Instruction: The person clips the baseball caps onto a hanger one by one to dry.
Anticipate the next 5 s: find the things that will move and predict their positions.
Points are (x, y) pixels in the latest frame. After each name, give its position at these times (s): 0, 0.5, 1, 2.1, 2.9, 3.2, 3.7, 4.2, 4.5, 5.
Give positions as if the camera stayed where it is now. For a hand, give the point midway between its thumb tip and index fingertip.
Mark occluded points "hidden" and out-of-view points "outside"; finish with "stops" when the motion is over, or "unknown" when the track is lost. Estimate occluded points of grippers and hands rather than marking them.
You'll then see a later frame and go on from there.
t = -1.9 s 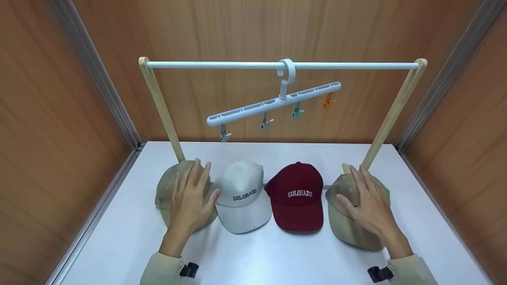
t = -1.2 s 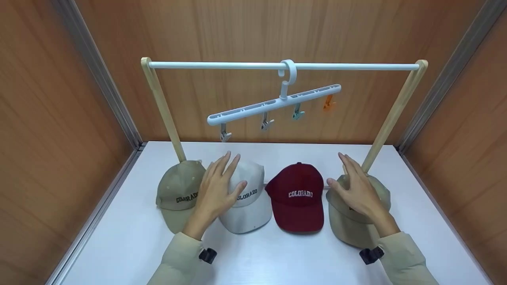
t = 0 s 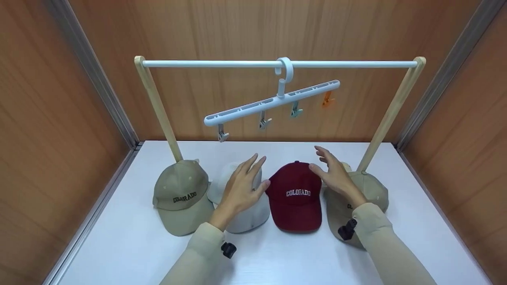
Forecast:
right hand: (310, 156) (308, 158) (305, 160) (304, 165) (303, 162) (303, 162) (302, 162) (303, 164) (306, 164) (309, 161)

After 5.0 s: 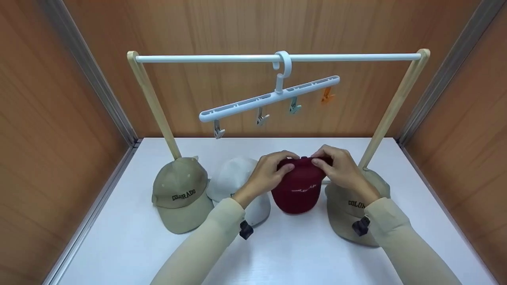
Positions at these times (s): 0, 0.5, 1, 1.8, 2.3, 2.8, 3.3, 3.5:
dark red baseball cap: (298, 184) (303, 178) (306, 170) (317, 155) (324, 151) (329, 150) stops
left hand: (294, 162) (300, 156) (305, 149) (317, 133) (324, 126) (324, 115) (321, 98) (326, 95)
right hand: (308, 160) (315, 154) (321, 147) (334, 129) (342, 123) (345, 123) stops

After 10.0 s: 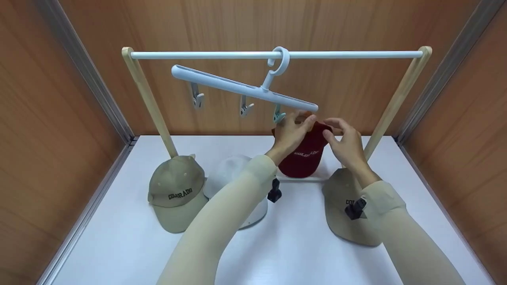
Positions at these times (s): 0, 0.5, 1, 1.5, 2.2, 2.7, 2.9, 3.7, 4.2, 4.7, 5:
left hand: (310, 115) (306, 118) (295, 128) (271, 136) (250, 141) (237, 144) (232, 146) (217, 157) (216, 162) (220, 164) (221, 164)
right hand: (322, 126) (321, 126) (323, 128) (322, 131) (311, 138) (301, 144) (297, 147) (284, 154) (281, 156) (276, 159) (274, 162)

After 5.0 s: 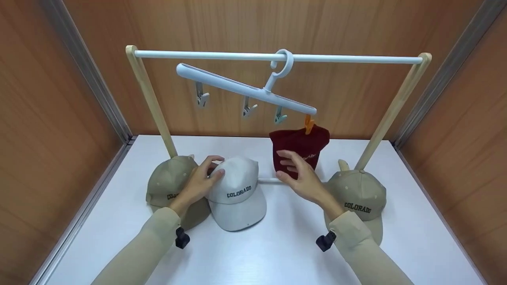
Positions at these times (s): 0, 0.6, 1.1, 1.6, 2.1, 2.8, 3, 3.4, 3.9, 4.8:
white baseball cap: (236, 193) (236, 193) (236, 194) (237, 192) (239, 190) (244, 190) (246, 189) (249, 190) (251, 190) (257, 184)
left hand: (220, 165) (220, 164) (221, 164) (221, 161) (229, 161) (238, 160) (240, 159) (243, 161) (246, 161) (252, 155)
right hand: (274, 164) (271, 164) (271, 164) (271, 166) (266, 165) (264, 162) (262, 161) (262, 161) (264, 162) (269, 157)

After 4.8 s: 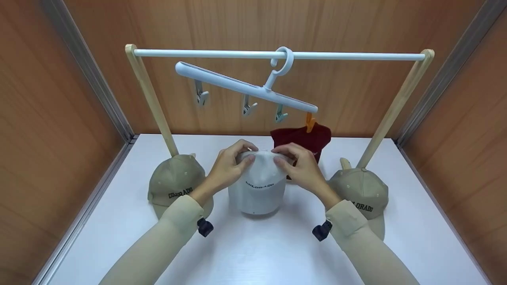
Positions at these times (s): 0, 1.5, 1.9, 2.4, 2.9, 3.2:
white baseball cap: (257, 183) (261, 170) (261, 167) stops
left hand: (252, 154) (258, 137) (258, 133) stops
right hand: (270, 156) (276, 139) (276, 136) (281, 125) (276, 111) (273, 109)

